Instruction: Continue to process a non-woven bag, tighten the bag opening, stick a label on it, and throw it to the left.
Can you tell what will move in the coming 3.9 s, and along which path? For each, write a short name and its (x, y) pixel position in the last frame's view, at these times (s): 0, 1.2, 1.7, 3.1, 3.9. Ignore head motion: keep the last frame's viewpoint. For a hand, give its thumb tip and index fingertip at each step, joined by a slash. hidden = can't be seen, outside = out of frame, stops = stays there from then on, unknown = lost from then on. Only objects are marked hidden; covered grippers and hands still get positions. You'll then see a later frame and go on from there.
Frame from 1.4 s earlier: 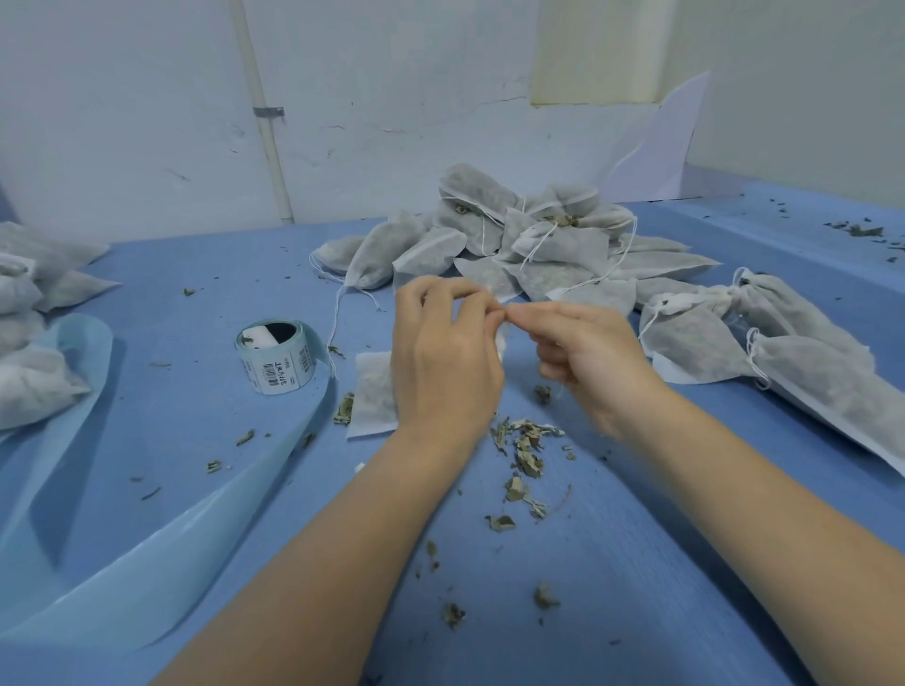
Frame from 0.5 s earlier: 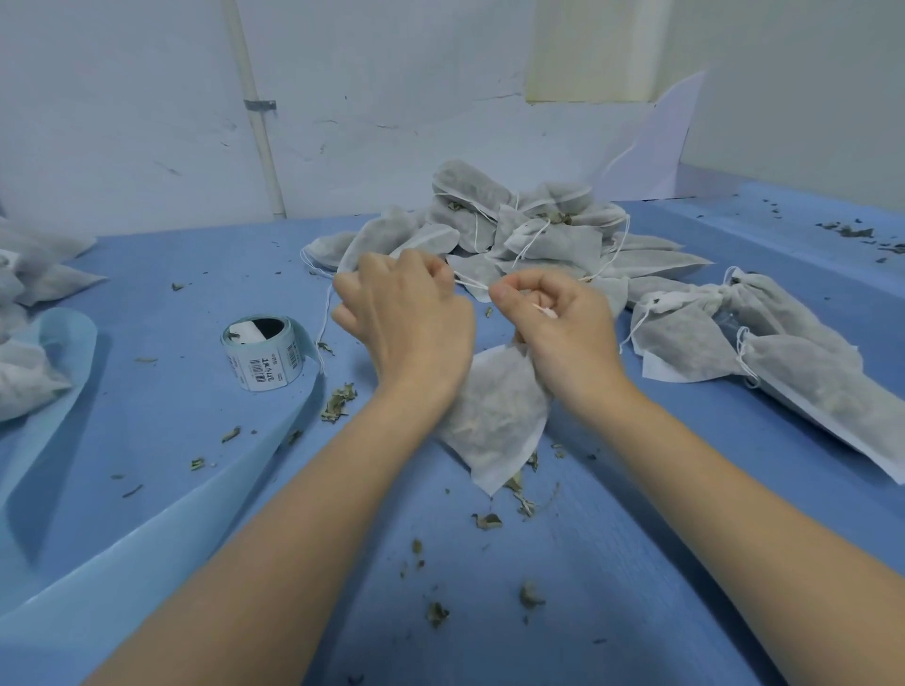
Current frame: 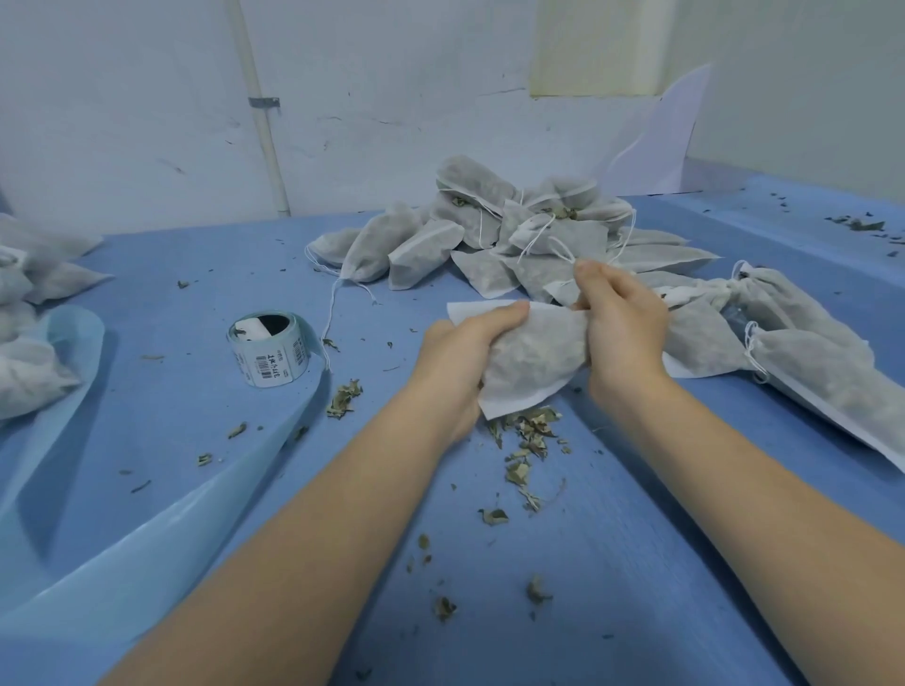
white non-woven drawstring bag: (526, 354) (320, 269) (199, 251) (256, 274) (266, 261)
label roll with blue backing: (269, 349) hidden (258, 342) (302, 342) hidden
white barcode label: hidden hidden hidden (321, 356) (288, 347)
left hand: (530, 310)/(525, 327) (315, 245)/(297, 261) (183, 227)/(159, 246) (239, 261)/(214, 284) (264, 249)/(241, 263)
right hand: (577, 259)/(574, 278) (382, 333)/(374, 305) (264, 370)/(268, 298) (320, 352)/(327, 324) (274, 359)/(298, 344)

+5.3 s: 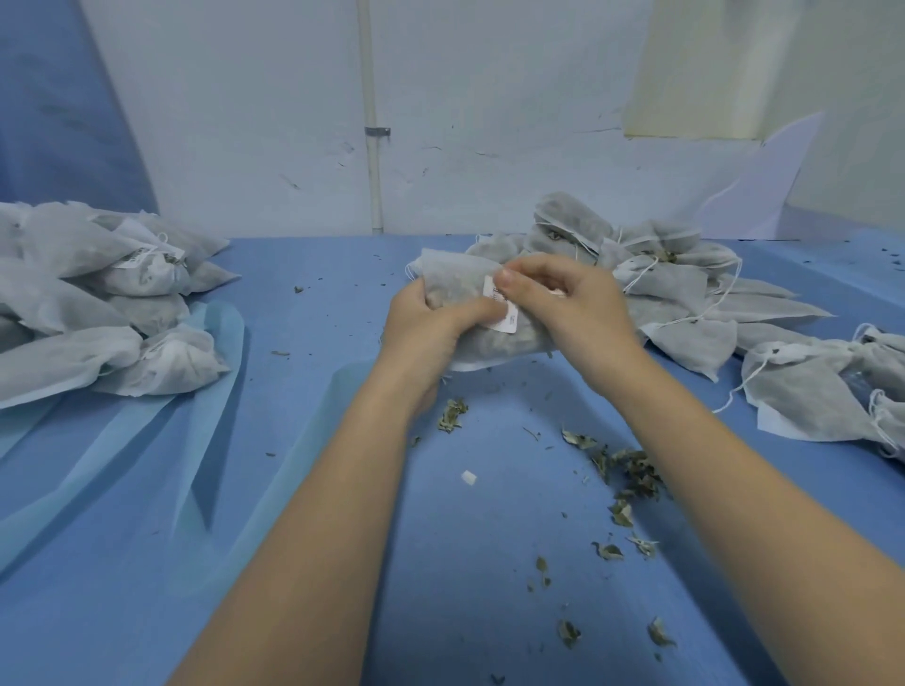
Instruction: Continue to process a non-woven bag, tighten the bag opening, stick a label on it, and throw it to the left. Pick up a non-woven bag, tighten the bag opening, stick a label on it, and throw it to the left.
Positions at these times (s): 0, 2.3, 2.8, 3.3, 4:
white non-woven drawstring bag: (809, 396) hidden (701, 350) (633, 344) (484, 371)
right hand: (493, 276)/(495, 270) (776, 326)/(772, 300) (716, 333)/(711, 357) (676, 345)/(681, 337) (643, 341)/(631, 343)

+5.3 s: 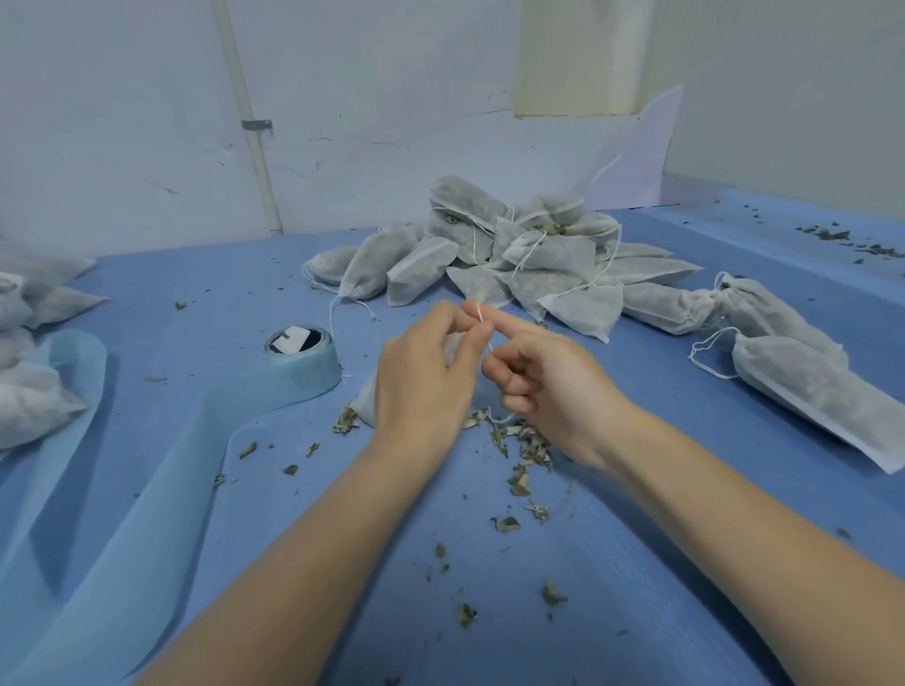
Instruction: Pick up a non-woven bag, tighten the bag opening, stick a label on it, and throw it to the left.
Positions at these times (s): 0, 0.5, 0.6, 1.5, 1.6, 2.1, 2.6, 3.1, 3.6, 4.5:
white non-woven drawstring bag: (371, 396) (369, 402) (363, 407) (363, 404) (364, 404) (368, 401) (361, 398) (461, 387) (509, 405) (518, 351)
left hand: (488, 318)/(482, 337) (463, 311)/(475, 316) (453, 307)/(468, 316) (470, 316)/(472, 332) (469, 315)/(474, 331) (473, 319)/(488, 304) (481, 313)/(476, 321) (513, 302)/(514, 312) (451, 253)/(473, 272) (486, 347)/(506, 339)
right hand: (497, 362)/(455, 310) (477, 335)/(490, 324) (474, 333)/(495, 327) (487, 333)/(479, 336) (485, 333)/(483, 343) (501, 326)/(491, 329) (499, 322)/(487, 332) (501, 298)/(485, 311) (496, 288)/(496, 294) (528, 294)/(532, 300)

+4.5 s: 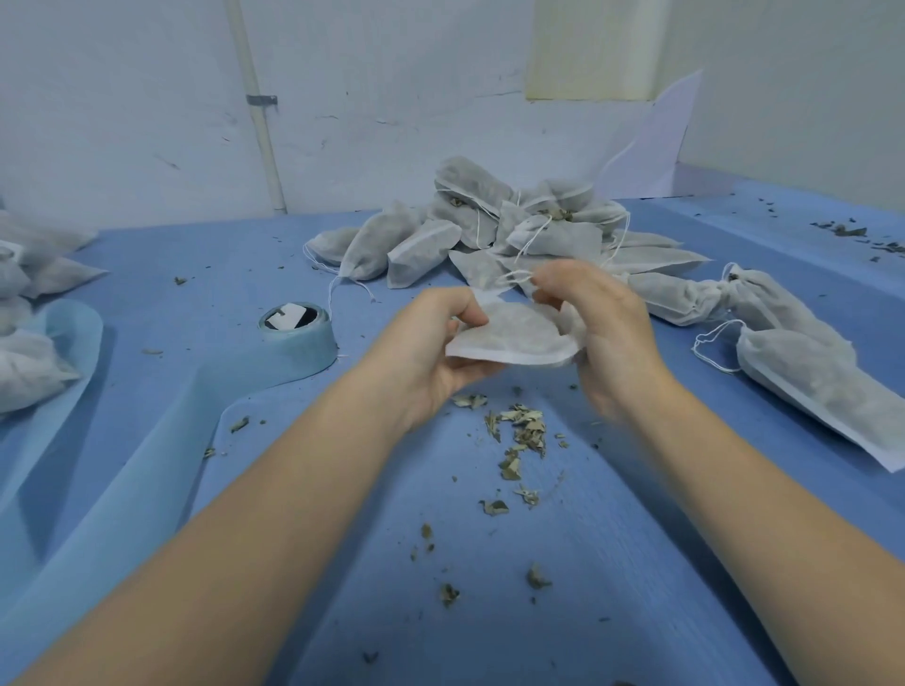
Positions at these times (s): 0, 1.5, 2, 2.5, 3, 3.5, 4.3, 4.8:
white non-woven drawstring bag: (515, 334) (271, 248) (291, 268) (292, 270) (297, 259) (388, 266) (395, 283) (370, 261)
white barcode label: hidden hidden (324, 352) (333, 340) (331, 338) (402, 289) (395, 289) (365, 251)
left hand: (482, 329)/(503, 321) (238, 257)/(240, 247) (252, 268)/(244, 262) (254, 267)/(242, 264) (275, 252)/(266, 254) (392, 279)/(397, 258) (382, 265)/(394, 276) (324, 240)/(348, 258)
right hand: (527, 275)/(531, 281) (279, 360)/(291, 296) (324, 358)/(330, 309) (319, 351)/(335, 335) (315, 336)/(336, 333) (386, 290)/(405, 264) (391, 277)/(413, 225) (369, 274)/(410, 244)

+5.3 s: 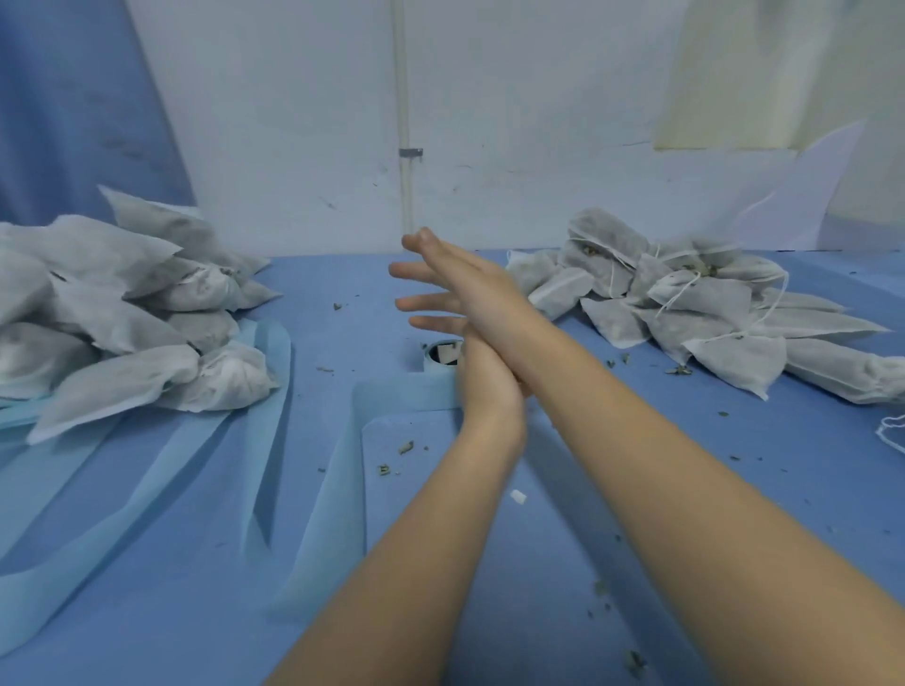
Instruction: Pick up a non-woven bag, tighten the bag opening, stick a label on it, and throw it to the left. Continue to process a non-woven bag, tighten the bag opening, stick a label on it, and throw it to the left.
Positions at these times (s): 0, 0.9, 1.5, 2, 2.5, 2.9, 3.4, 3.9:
white non-woven drawstring bag: (741, 361) (701, 360) (674, 359) (612, 387) (643, 380) (510, 409) (510, 409) (503, 415)
left hand: (484, 317)/(518, 313) (727, 361)/(728, 369) (672, 345)/(666, 350) (562, 366)/(568, 332) (661, 388)/(654, 358) (637, 364)/(641, 398) (608, 359)/(619, 368) (633, 355)/(626, 382)
right hand: (415, 231)/(401, 244) (757, 320)/(755, 302) (703, 329)/(682, 328) (664, 351)/(710, 400) (662, 346)/(653, 356) (663, 341)/(658, 390) (665, 377)/(618, 349) (633, 395)/(594, 350)

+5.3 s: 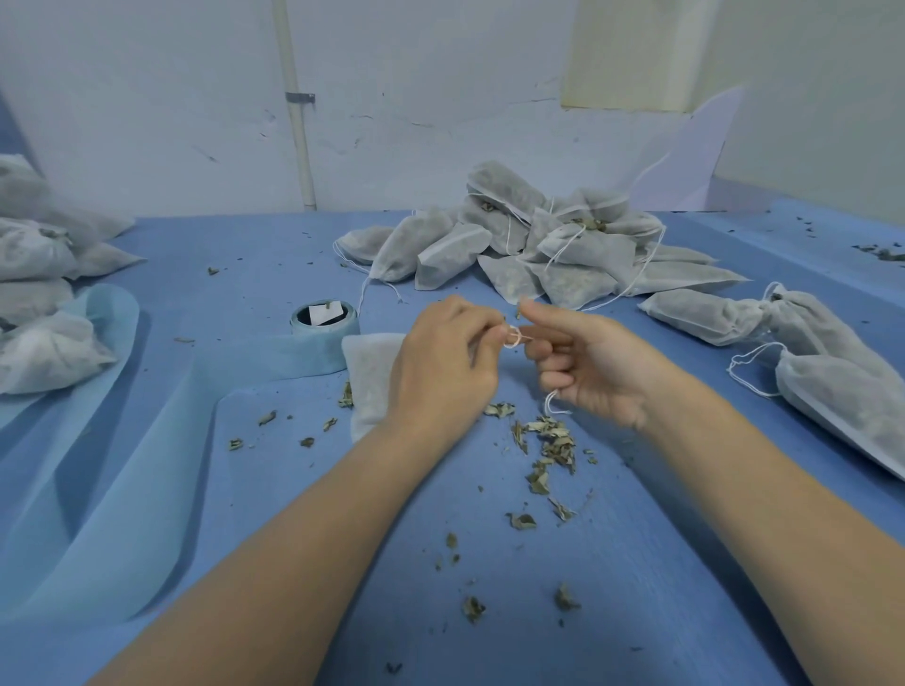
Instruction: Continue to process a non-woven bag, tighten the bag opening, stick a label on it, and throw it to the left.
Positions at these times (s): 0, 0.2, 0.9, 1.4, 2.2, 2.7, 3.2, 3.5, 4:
white non-woven drawstring bag: (379, 379) (377, 383) (382, 384) (375, 393) (491, 393) (503, 398) (523, 354) (504, 348) (472, 313)
left hand: (496, 321)/(500, 327) (496, 318)/(494, 327) (491, 312)/(496, 322) (497, 302)/(495, 306) (483, 294)/(492, 303) (467, 268)/(475, 277) (511, 327)/(515, 334) (485, 301)/(510, 319) (454, 286)/(449, 298)
right hand: (513, 317)/(509, 334) (502, 337)/(502, 341) (504, 327)/(496, 333) (508, 312)/(505, 321) (497, 299)/(495, 313) (496, 283)/(496, 286) (558, 275)/(559, 277) (508, 320)/(510, 320) (498, 279)/(490, 272)

